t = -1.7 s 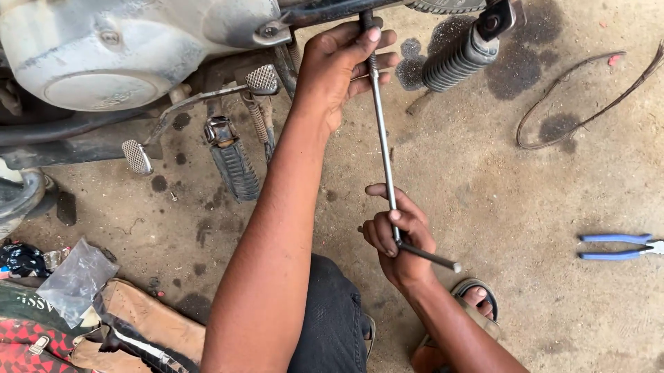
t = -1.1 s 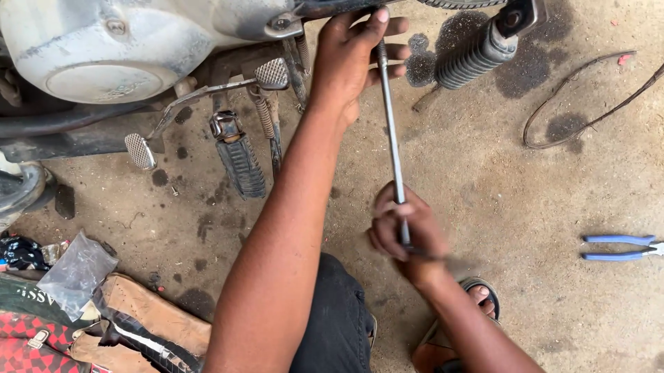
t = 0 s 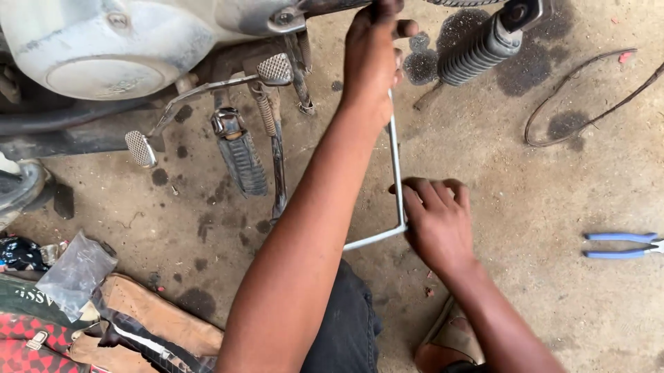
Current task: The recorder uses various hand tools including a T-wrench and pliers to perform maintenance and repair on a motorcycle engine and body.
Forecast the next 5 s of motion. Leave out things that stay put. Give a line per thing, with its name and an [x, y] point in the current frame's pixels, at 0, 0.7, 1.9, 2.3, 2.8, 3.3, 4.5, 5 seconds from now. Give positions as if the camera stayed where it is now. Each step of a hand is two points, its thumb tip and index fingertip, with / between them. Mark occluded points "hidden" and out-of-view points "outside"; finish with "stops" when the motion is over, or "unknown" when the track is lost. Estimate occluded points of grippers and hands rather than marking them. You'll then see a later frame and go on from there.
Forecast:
metal T-handle socket wrench: [394, 140] [430, 139] [392, 146] [395, 140] [415, 136] [421, 132] [583, 258] [548, 250]
small metal socket: hidden hidden hidden hidden hidden hidden [407, 84] [466, 147]
left hand: [384, 5]/[397, 4] [389, 4]/[404, 16] [388, 12]/[393, 18] outside/[395, 12] outside/[410, 7] outside/[407, 8] [419, 87]/[412, 90] [463, 158]/[458, 154]
right hand: [401, 211]/[395, 180] [395, 218]/[383, 184] [408, 242]/[416, 204] [392, 148]/[378, 147] [406, 132]/[398, 126] [404, 155]/[427, 157] [586, 264]/[588, 265] [561, 268]/[558, 262]

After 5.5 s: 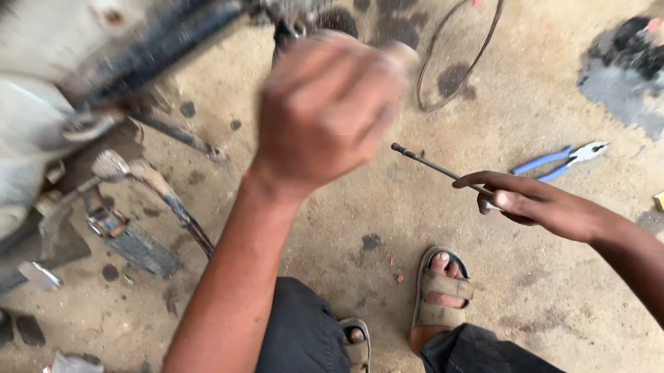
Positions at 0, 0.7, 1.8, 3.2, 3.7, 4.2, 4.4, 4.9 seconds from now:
metal T-handle socket wrench: [456, 177] outside outside outside outside outside outside outside
small metal socket: [398, 55] [352, 59] hidden hidden hidden hidden hidden [320, 141]
left hand: [399, 77]/[394, 62] [348, 71]/[351, 61] [378, 78]/[376, 61] unknown
right hand: [489, 199]/[468, 184] outside [644, 12]/outside outside/[630, 24] outside outside outside outside

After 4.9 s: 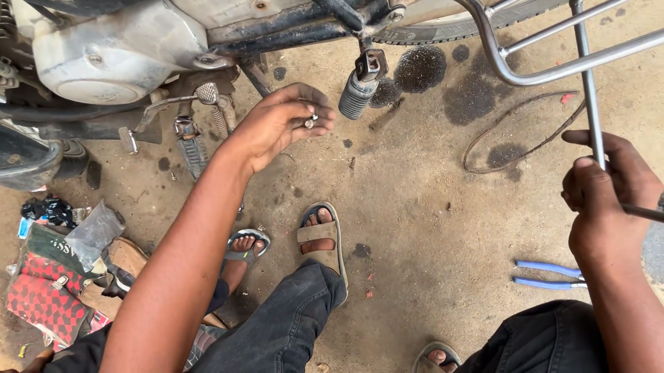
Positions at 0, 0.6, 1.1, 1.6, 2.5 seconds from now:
metal T-handle socket wrench: [589, 91] [531, 118] [393, 169] [383, 171] [377, 168]
small metal socket: [310, 122] [287, 113] [270, 106] hidden hidden
left hand: [309, 105]/[324, 103] [306, 99]/[312, 97] [273, 84]/[287, 93] [279, 75]/[285, 92] [289, 70]/[286, 95]
right hand: [587, 164]/[573, 138] [556, 186]/[545, 190] [442, 222]/[436, 220] [424, 219]/[423, 216] [421, 215]/[423, 209]

